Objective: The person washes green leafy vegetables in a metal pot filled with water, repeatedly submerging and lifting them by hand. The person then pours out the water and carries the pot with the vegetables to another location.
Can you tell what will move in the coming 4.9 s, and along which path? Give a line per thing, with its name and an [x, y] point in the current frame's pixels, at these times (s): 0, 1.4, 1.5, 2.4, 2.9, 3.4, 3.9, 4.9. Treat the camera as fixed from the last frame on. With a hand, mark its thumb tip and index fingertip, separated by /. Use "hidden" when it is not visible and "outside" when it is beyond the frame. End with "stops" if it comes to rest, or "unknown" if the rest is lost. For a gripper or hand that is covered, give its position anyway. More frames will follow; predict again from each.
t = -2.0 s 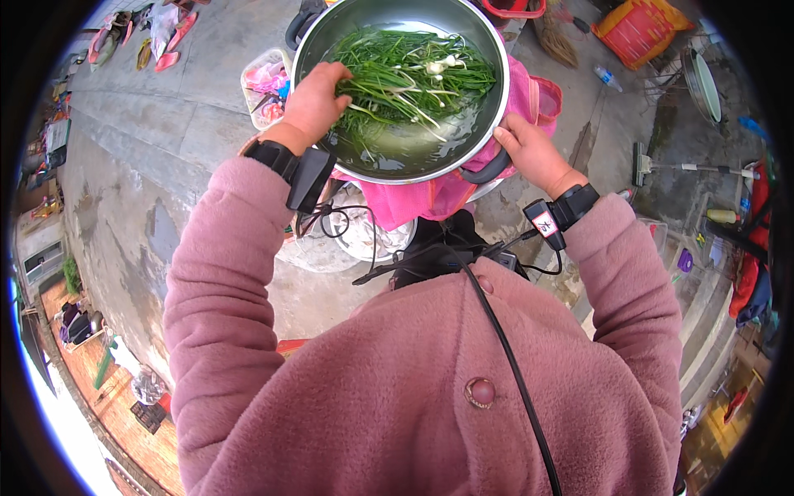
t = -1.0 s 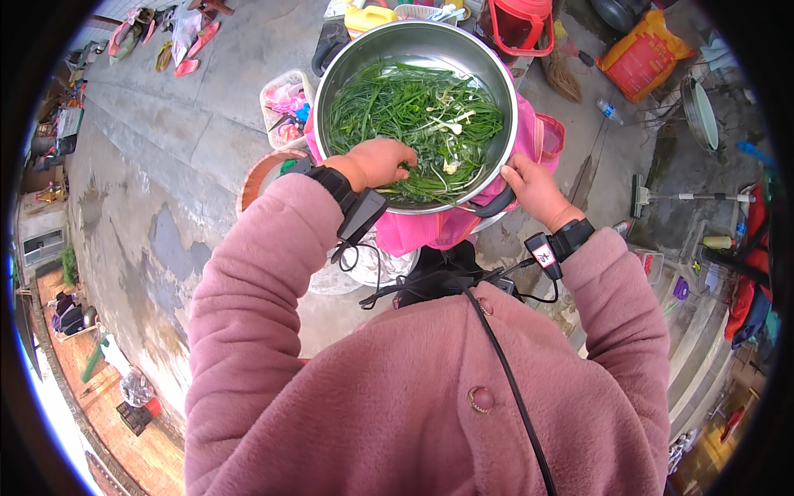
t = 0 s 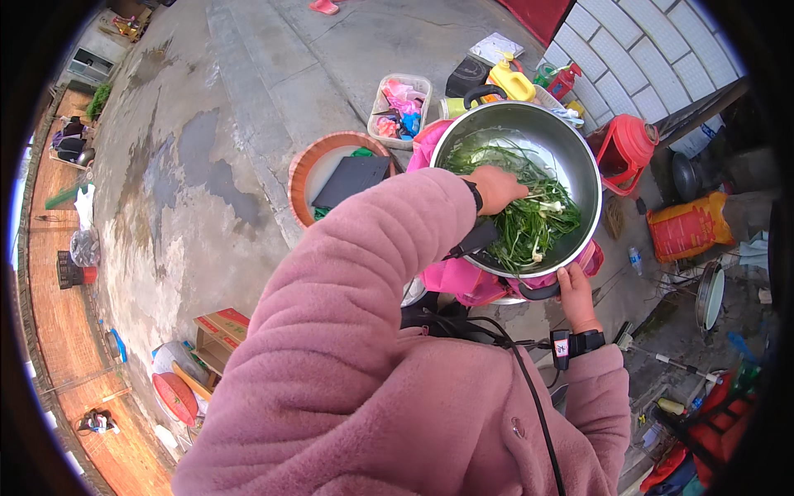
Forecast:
bunch of green onions: [527, 211] [506, 199] [508, 198] [509, 192] [508, 205] [510, 206] [499, 202] [516, 213]
left hand: [503, 198]/[519, 194] [494, 192]/[511, 192] [496, 183]/[515, 182] [503, 234]/[528, 222] [506, 207]/[512, 201] [521, 199]/[530, 170] [501, 244]/[527, 220] [520, 222]/[543, 204]

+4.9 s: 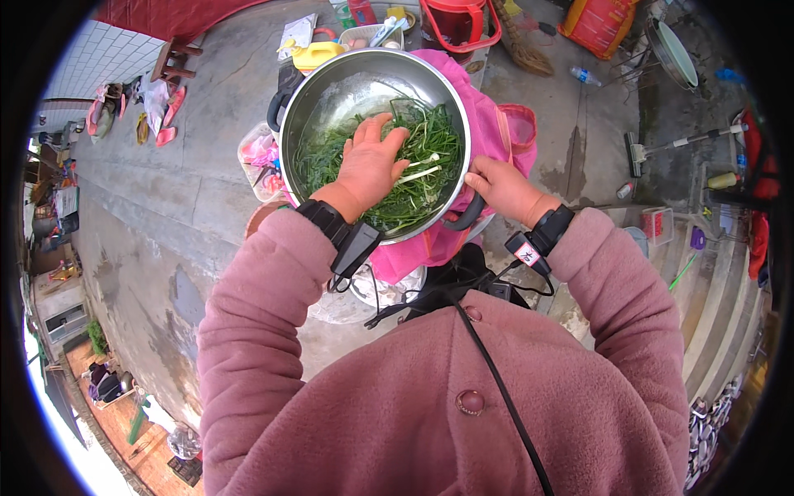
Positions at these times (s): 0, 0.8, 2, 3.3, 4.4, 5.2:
bunch of green onions: [395, 164] [389, 155] [384, 155] [379, 135] [361, 145] [368, 147]
left hand: [405, 166]/[409, 132] [382, 117]/[368, 116] [362, 167]/[358, 131] [388, 199]/[385, 140] [325, 149]/[299, 131] [352, 166]/[323, 128]

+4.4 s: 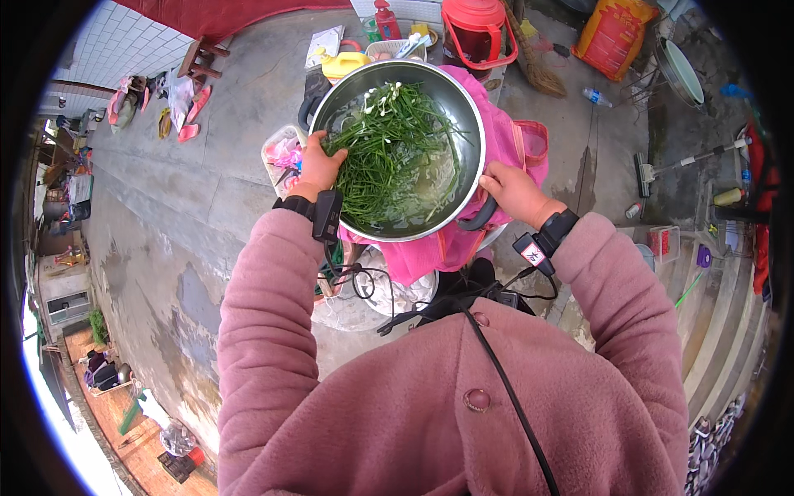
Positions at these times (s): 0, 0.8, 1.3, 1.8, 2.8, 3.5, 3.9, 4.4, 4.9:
bunch of green onions: [382, 149] [389, 151] [384, 150] [386, 151] [397, 146] [393, 148] [365, 139] [368, 118] [395, 139]
left hand: [348, 150]/[324, 132] [373, 167]/[348, 131] [360, 160]/[340, 126] [355, 153]/[351, 150] [380, 175]/[351, 135] [377, 168]/[363, 146] [343, 136]/[338, 112] [334, 106]/[331, 86] [389, 179]/[384, 144]

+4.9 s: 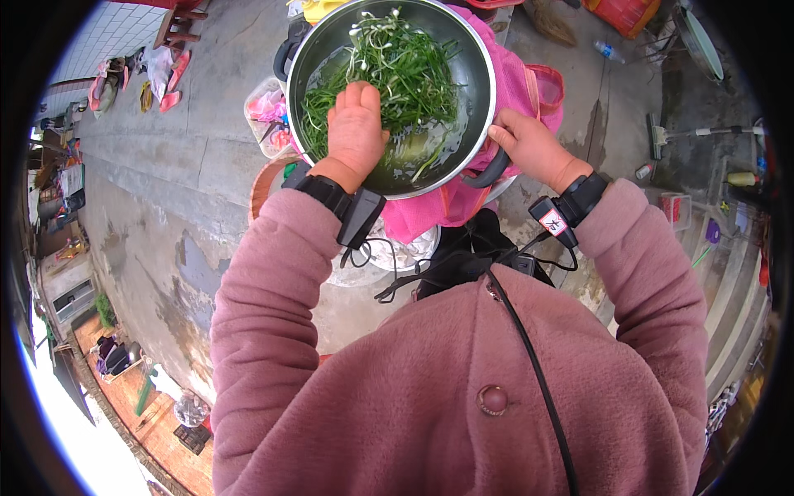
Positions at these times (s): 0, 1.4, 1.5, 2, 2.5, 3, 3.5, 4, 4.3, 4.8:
bunch of green onions: [387, 82] [415, 105] [423, 107] [422, 109] [414, 98] [418, 105] [421, 105] [426, 105] [419, 105] [416, 96]
left hand: [383, 127]/[375, 89] [418, 112]/[376, 91] [431, 134]/[383, 95] [435, 167]/[400, 100] [414, 138]/[387, 101] [394, 107]/[364, 94] [398, 89]/[360, 82] [450, 166]/[402, 95] [434, 152]/[401, 96] [408, 129]/[400, 106]

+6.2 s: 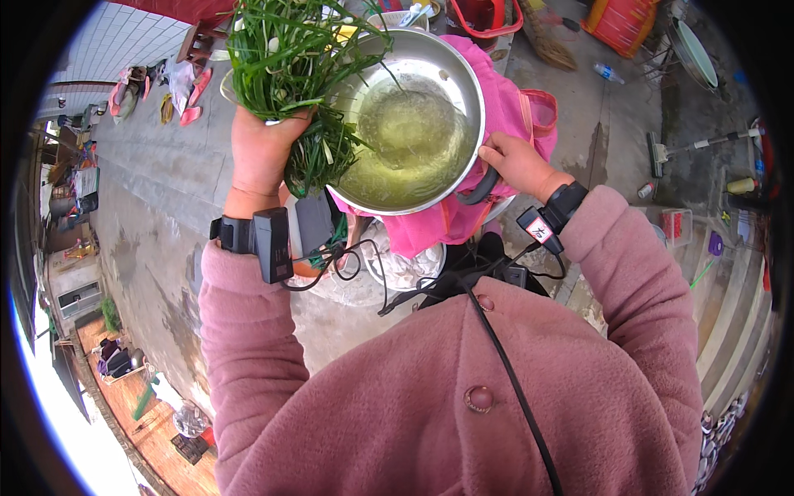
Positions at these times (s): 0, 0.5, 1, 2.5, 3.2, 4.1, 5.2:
bunch of green onions: [300, 84] [297, 97] [312, 105] [311, 121] [315, 125] [324, 128] [352, 119]
left hand: [310, 104]/[298, 80] [310, 120]/[295, 95] [324, 130]/[309, 105] [320, 133]/[303, 114] [320, 133]/[301, 114] [327, 139]/[299, 118] [378, 130]/[347, 110]
right hand: [480, 150]/[486, 153] [478, 148]/[481, 157] [477, 148]/[481, 156] [481, 137]/[499, 138] [455, 152]/[450, 154] [467, 167]/[463, 167] [386, 127]/[371, 105]

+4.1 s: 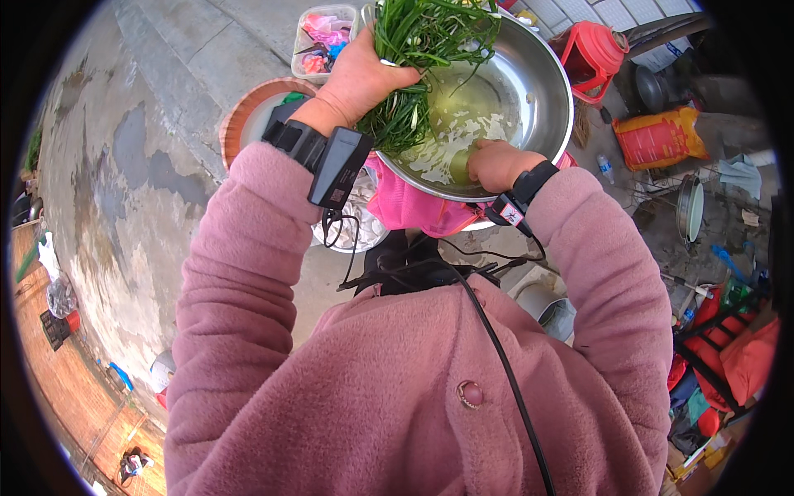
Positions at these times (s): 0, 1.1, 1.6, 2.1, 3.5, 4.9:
bunch of green onions: [416, 60] [452, 74] [450, 74] [428, 70] [334, 58] [166, 241]
metal pot with black handles: [469, 103] [469, 103] [469, 103] [469, 103] [486, 96] [315, 231]
left hand: [416, 72]/[393, 32] [475, 104]/[446, 62] [460, 102]/[446, 65] [440, 92]/[425, 59] [337, 70]/[328, 42] [128, 219]/[124, 197]
right hand: [486, 176]/[480, 174] [516, 117]/[495, 83] [537, 122]/[520, 99] [547, 159]/[555, 147] [532, 151]/[521, 155] [449, 253]/[442, 250]

